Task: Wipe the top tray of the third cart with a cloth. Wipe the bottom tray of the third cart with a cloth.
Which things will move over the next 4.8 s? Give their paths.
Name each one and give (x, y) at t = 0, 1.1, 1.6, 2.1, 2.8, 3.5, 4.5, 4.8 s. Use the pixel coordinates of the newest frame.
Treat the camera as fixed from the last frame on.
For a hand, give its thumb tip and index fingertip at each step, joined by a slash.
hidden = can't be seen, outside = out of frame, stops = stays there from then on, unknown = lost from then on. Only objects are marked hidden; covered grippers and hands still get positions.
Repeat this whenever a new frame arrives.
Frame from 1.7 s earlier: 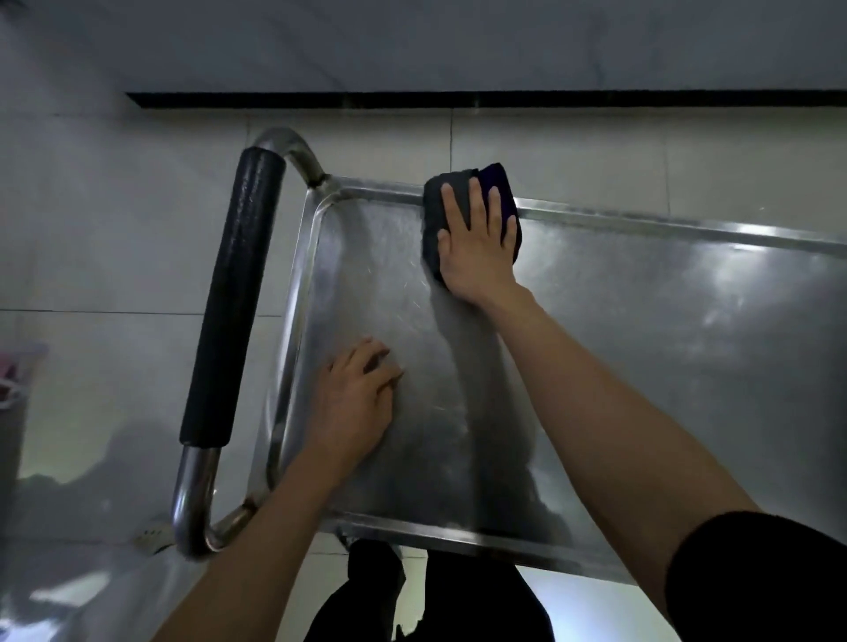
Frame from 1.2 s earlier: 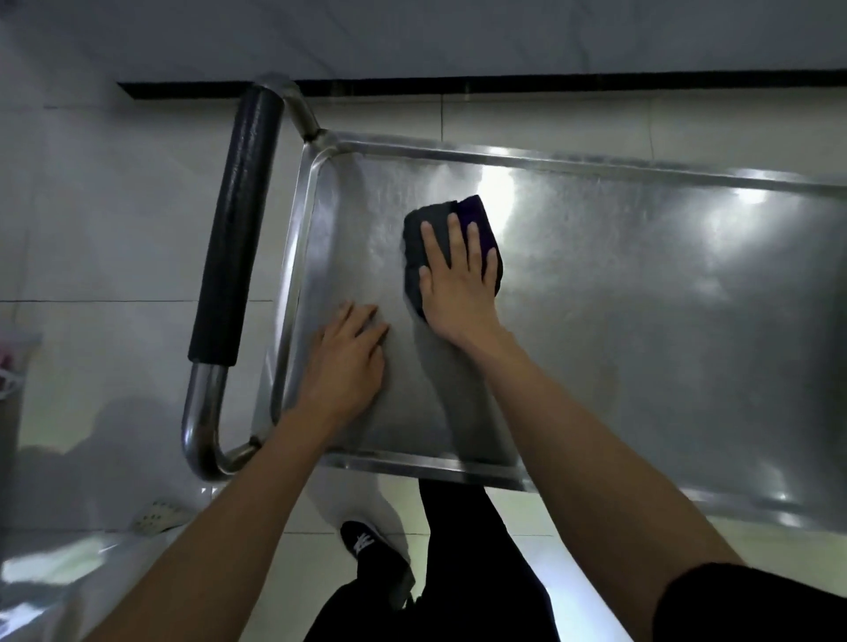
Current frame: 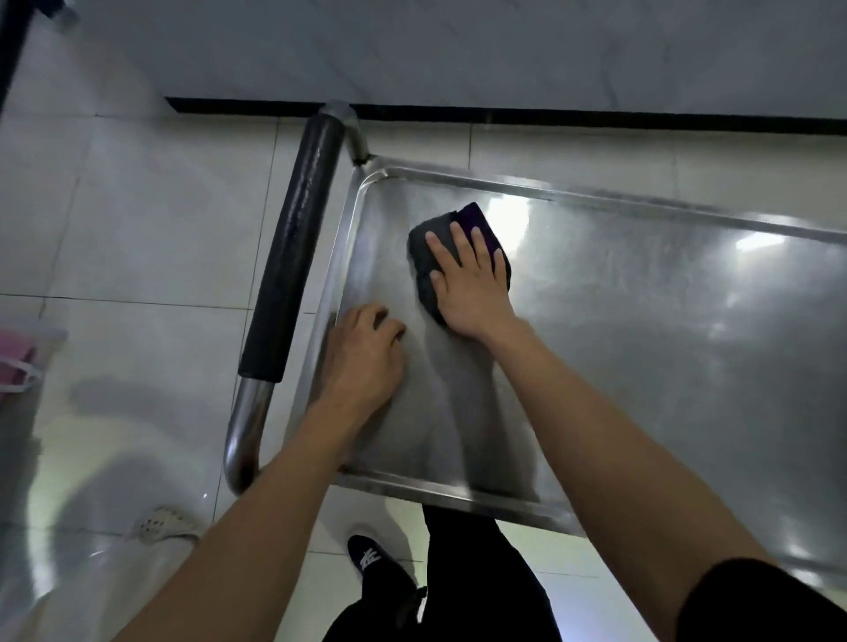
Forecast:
dark grey folded cloth: (458, 259) (359, 382) (355, 451) (368, 256) (471, 287) (517, 524) (451, 554) (429, 486)
left hand: (392, 339)/(397, 327) (375, 554)/(378, 518) (368, 555)/(368, 529) (419, 412)/(398, 378) (436, 412)/(406, 351) (426, 514)/(427, 477) (369, 557)/(373, 527) (372, 492)/(372, 472)
right hand: (438, 271)/(435, 234) (352, 411)/(325, 376) (357, 474)/(325, 449) (361, 270)/(341, 242) (447, 308)/(449, 268) (503, 538)/(516, 490) (443, 562)/(450, 527) (425, 491)/(431, 466)

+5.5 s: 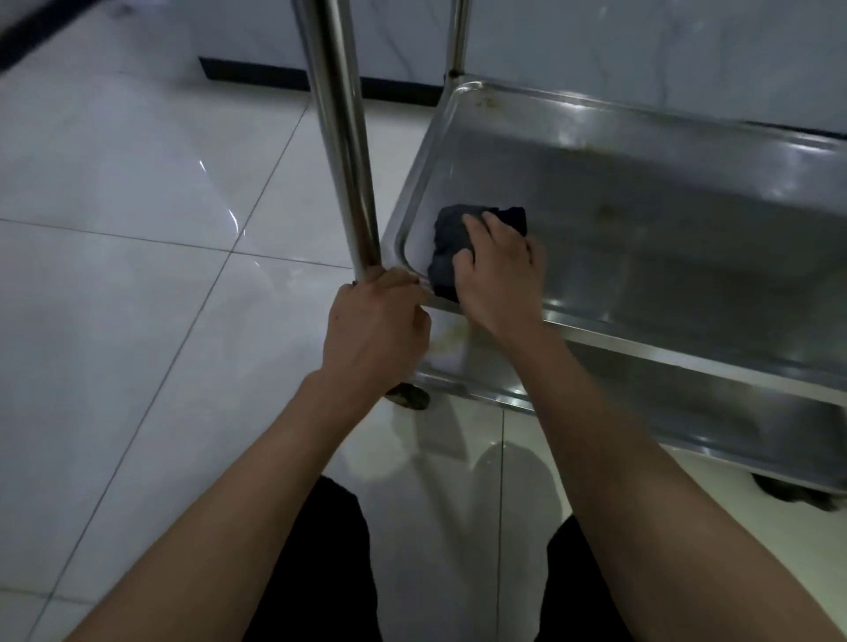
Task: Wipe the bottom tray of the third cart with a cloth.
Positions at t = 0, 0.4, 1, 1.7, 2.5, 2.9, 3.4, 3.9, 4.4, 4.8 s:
dark grey folded cloth: (476, 249) (446, 242) (513, 259) (752, 318) (723, 321) (572, 286) (480, 269) (591, 302) (732, 345) (721, 320)
left hand: (408, 310)/(419, 303) (390, 337)/(424, 293) (461, 324)/(455, 304) (637, 354)/(617, 339) (507, 312)/(496, 321) (445, 327)/(449, 318) (412, 322)/(420, 316) (509, 337)/(503, 328) (601, 368)/(584, 364) (537, 318)/(520, 310)
right hand: (467, 247)/(472, 216) (434, 235)/(433, 204) (504, 256)/(498, 226) (750, 314)/(743, 283) (713, 320)/(721, 281) (553, 289)/(560, 247) (460, 271)/(462, 233) (588, 301)/(580, 265) (733, 345)/(729, 305) (717, 310)/(722, 271)

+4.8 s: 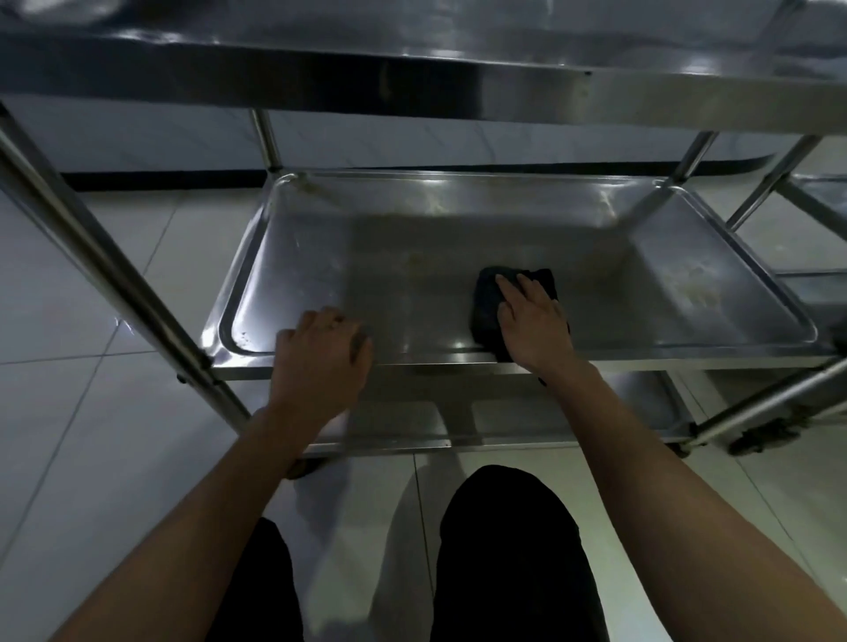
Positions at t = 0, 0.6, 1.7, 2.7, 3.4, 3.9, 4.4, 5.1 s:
dark grey folded cloth: (513, 310) (363, 277) (454, 278) (429, 257) (309, 247) (477, 265) (532, 318) (486, 308)
left hand: (361, 340)/(351, 337) (301, 339)/(297, 341) (413, 332)/(407, 338) (331, 304)/(329, 303) (334, 307)/(331, 291) (376, 308)/(376, 302) (478, 359)/(463, 328) (427, 346)/(415, 315)
right hand: (505, 303)/(504, 274) (348, 275)/(341, 249) (444, 271)/(440, 249) (414, 253)/(413, 228) (294, 243)/(289, 230) (463, 263)/(461, 238) (531, 338)/(541, 344) (470, 318)/(473, 305)

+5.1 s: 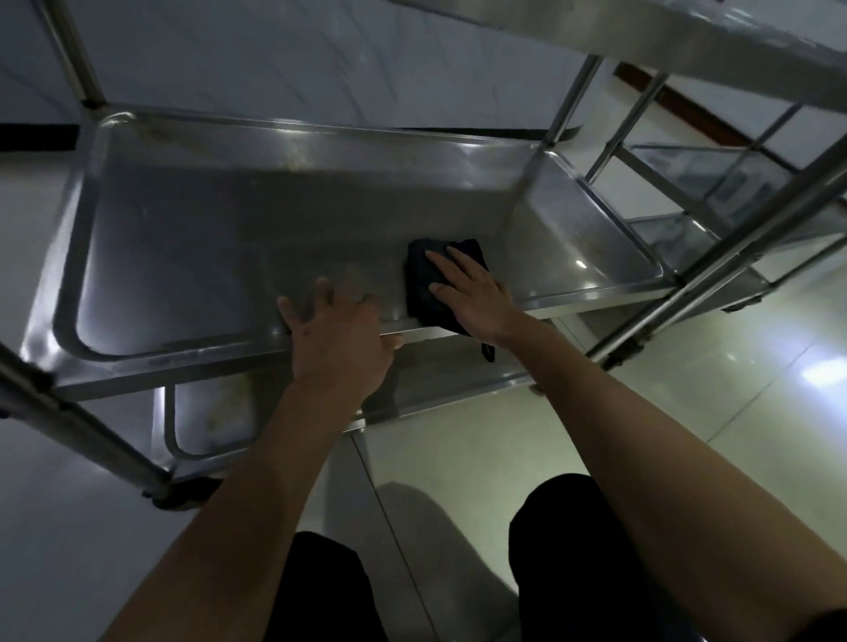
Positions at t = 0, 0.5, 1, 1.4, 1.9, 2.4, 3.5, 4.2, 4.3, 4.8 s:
dark grey folded cloth: (447, 283) (431, 283) (524, 264) (565, 253) (576, 258) (646, 248) (516, 257) (571, 244) (592, 241) (619, 241)
left hand: (398, 334)/(372, 302) (387, 317)/(360, 317) (492, 293)/(475, 300) (527, 284)/(509, 283) (564, 286)/(552, 292) (564, 287)/(551, 293) (501, 293)/(488, 300) (557, 282)/(543, 296) (560, 283)/(542, 297) (554, 284)/(549, 290)
right hand: (438, 295)/(427, 281) (427, 296)/(414, 278) (521, 265)/(504, 237) (569, 263)/(548, 245) (573, 261)/(552, 239) (645, 246)/(628, 232) (508, 249)/(491, 227) (566, 238)/(550, 217) (589, 235)/(575, 215) (615, 234)/(606, 214)

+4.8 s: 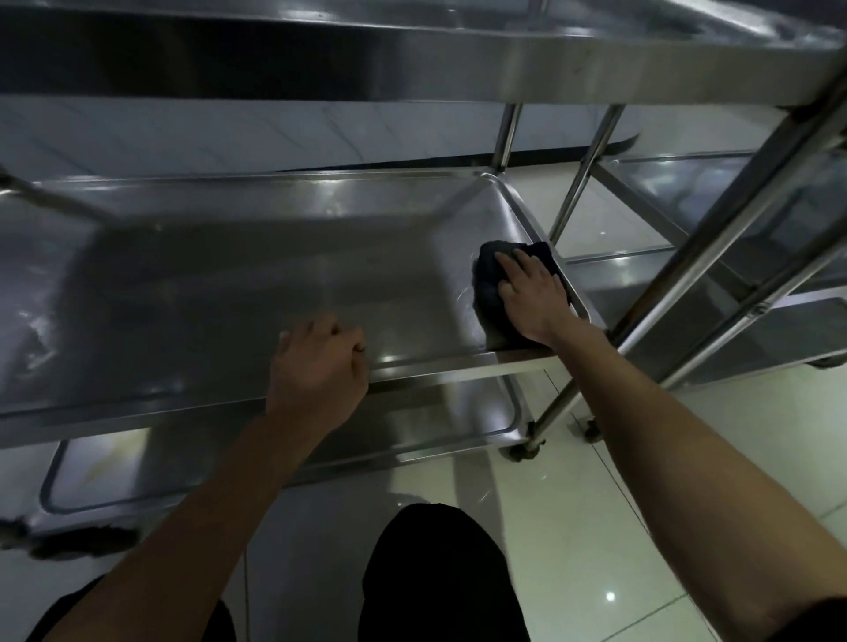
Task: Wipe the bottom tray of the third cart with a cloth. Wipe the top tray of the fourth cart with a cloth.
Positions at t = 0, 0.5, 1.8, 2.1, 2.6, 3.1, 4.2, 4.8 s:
dark grey folded cloth: (517, 290) (338, 288) (506, 265) (407, 257) (360, 305) (438, 336) (382, 362) hidden
left hand: (347, 355)/(354, 361) (262, 355)/(266, 346) (388, 324)/(389, 323) (331, 367)/(321, 354) (337, 392)/(318, 354) (355, 382)/(335, 344) (228, 399)/(240, 356) unknown
right hand: (505, 281)/(503, 255) (311, 284)/(305, 255) (490, 253)/(489, 232) (382, 248)/(383, 228) (340, 304)/(331, 278) (409, 350)/(423, 310) (346, 423)/(348, 349) unknown

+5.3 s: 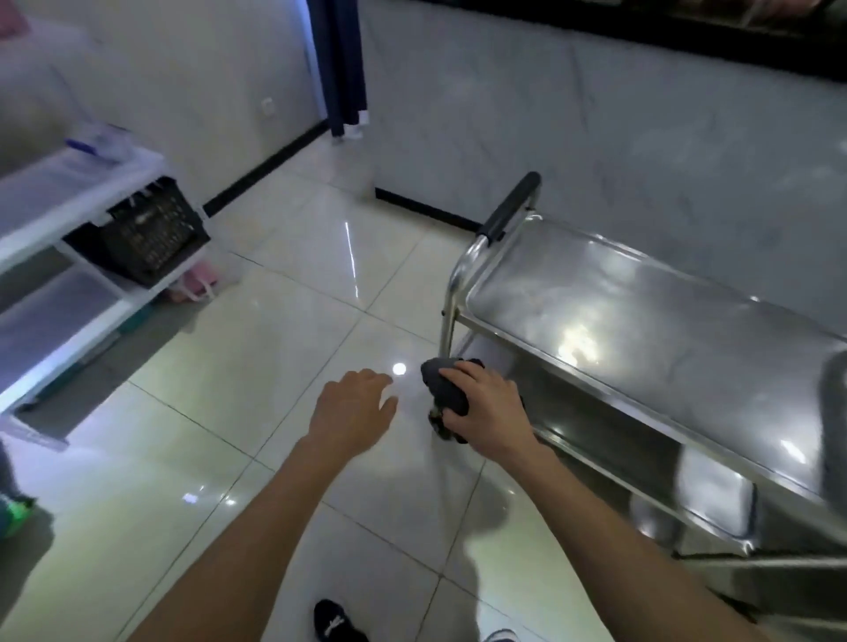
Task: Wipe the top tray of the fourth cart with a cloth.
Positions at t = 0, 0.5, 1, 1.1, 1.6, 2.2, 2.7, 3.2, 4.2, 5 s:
dark grey folded cloth: (455, 392) (308, 298) (369, 194) (382, 184) (428, 134) (522, 102) (606, 129) (646, 142) (742, 204) (716, 244)
left hand: (395, 393)/(390, 375) (244, 301)/(245, 287) (313, 184)/(311, 177) (331, 172)/(328, 166) (384, 112)/(387, 110) (494, 85)/(491, 91) (583, 110)/(585, 115) (644, 119)/(653, 125) (774, 203)/(782, 219) (773, 246)/(772, 263)
right hand: (444, 411)/(443, 372) (298, 311)/(300, 276) (360, 201)/(364, 179) (373, 191)/(377, 169) (420, 139)/(429, 124) (513, 103)/(528, 94) (598, 128)/(617, 125) (638, 138)/(659, 142) (735, 201)/(738, 203) (721, 239)/(719, 256)

